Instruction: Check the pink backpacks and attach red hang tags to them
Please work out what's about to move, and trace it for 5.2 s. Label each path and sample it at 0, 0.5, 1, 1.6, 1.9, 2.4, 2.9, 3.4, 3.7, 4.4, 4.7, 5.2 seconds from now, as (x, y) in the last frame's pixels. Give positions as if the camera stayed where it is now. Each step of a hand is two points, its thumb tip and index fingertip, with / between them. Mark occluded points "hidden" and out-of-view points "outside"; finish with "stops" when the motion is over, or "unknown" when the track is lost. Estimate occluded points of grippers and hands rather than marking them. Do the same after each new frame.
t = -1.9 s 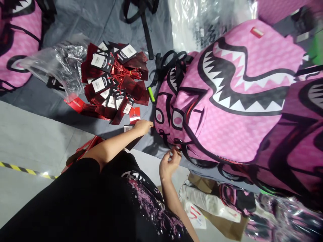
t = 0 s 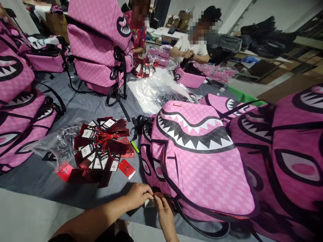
dark red hang tag with barcode label: (148, 203) (142, 204) (140, 209) (140, 217) (142, 219) (143, 223) (143, 230) (134, 219) (133, 215) (130, 189) (132, 197) (132, 197)
dark red hang tag with barcode label: hidden hidden hidden hidden hidden hidden hidden hidden hidden hidden (106, 166) (121, 171)
small bright red card: (127, 169) (127, 169) (127, 169) (127, 169) (127, 169) (127, 169) (127, 169) (127, 169) (127, 169) (127, 169) (127, 169) (136, 184)
left hand: (151, 195)/(152, 196) (148, 192)/(150, 193) (148, 196)/(147, 194) (147, 196)/(147, 197) (148, 198)/(148, 199) (151, 200)/(148, 197) (149, 200)/(148, 200) (148, 200)/(148, 198) (147, 199)/(149, 197) (115, 167)/(120, 159) (102, 157)/(106, 151) (104, 158)/(108, 151)
right hand: (156, 196)/(153, 194) (154, 196)/(150, 193) (151, 198)/(147, 198) (152, 196)/(148, 198) (152, 196)/(150, 196) (154, 196)/(152, 194) (154, 198)/(154, 196) (152, 195)/(153, 194) (152, 194)/(153, 193) (137, 185)/(138, 180) (109, 151)/(108, 152) (135, 166)/(135, 169)

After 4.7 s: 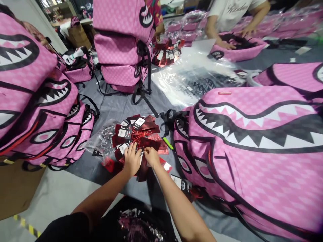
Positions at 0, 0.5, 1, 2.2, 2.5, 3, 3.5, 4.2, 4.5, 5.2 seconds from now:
dark red hang tag with barcode label: (143, 165) (161, 171) (193, 210) (179, 172) (198, 205) (207, 212) (221, 213) (211, 226) (216, 227) (216, 225)
small bright red card: (165, 165) (174, 183) hidden hidden hidden hidden hidden hidden hidden hidden
left hand: (139, 156)/(141, 151) (142, 158)/(145, 151) (188, 214)/(195, 212) (186, 171)/(184, 170) (200, 197)/(203, 202) (207, 204)/(212, 208) (218, 221)/(216, 216) (213, 214)/(215, 215) (228, 225)/(233, 226) (216, 218)/(218, 222)
right hand: (143, 151)/(143, 151) (176, 167)/(176, 170) (199, 216)/(197, 217) (224, 215)/(223, 211) (225, 217)/(222, 209) (228, 219)/(220, 207) (244, 232)/(231, 229) (242, 211)/(234, 199) (246, 225)/(240, 225) (234, 227)/(227, 228)

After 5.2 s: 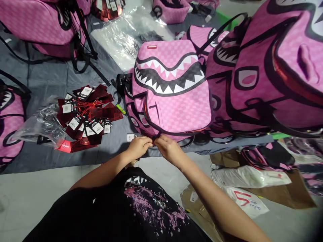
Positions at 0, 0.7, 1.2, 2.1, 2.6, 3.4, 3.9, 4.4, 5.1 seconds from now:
dark red hang tag with barcode label: (149, 148) (150, 152) (148, 147) (148, 148) (146, 147) (148, 145) (134, 142) (121, 140) hidden
dark red hang tag with barcode label: hidden hidden hidden hidden hidden hidden hidden (92, 133) (54, 143)
small bright red card: hidden hidden hidden hidden hidden hidden hidden (76, 151) (89, 130)
left hand: (150, 144)/(152, 146) (151, 146)/(153, 148) (152, 147)/(153, 146) (151, 144)/(150, 144) (149, 144)/(149, 144) (148, 140)/(148, 139) (111, 143)/(112, 137) (65, 143)/(69, 142) (33, 100)/(59, 101)
right hand: (156, 143)/(154, 146) (155, 143)/(154, 145) (152, 143)/(153, 143) (149, 144)/(153, 141) (146, 143)/(151, 141) (146, 137)/(152, 137) (138, 136)/(142, 130) (92, 142)/(93, 141) (88, 136)/(84, 124)

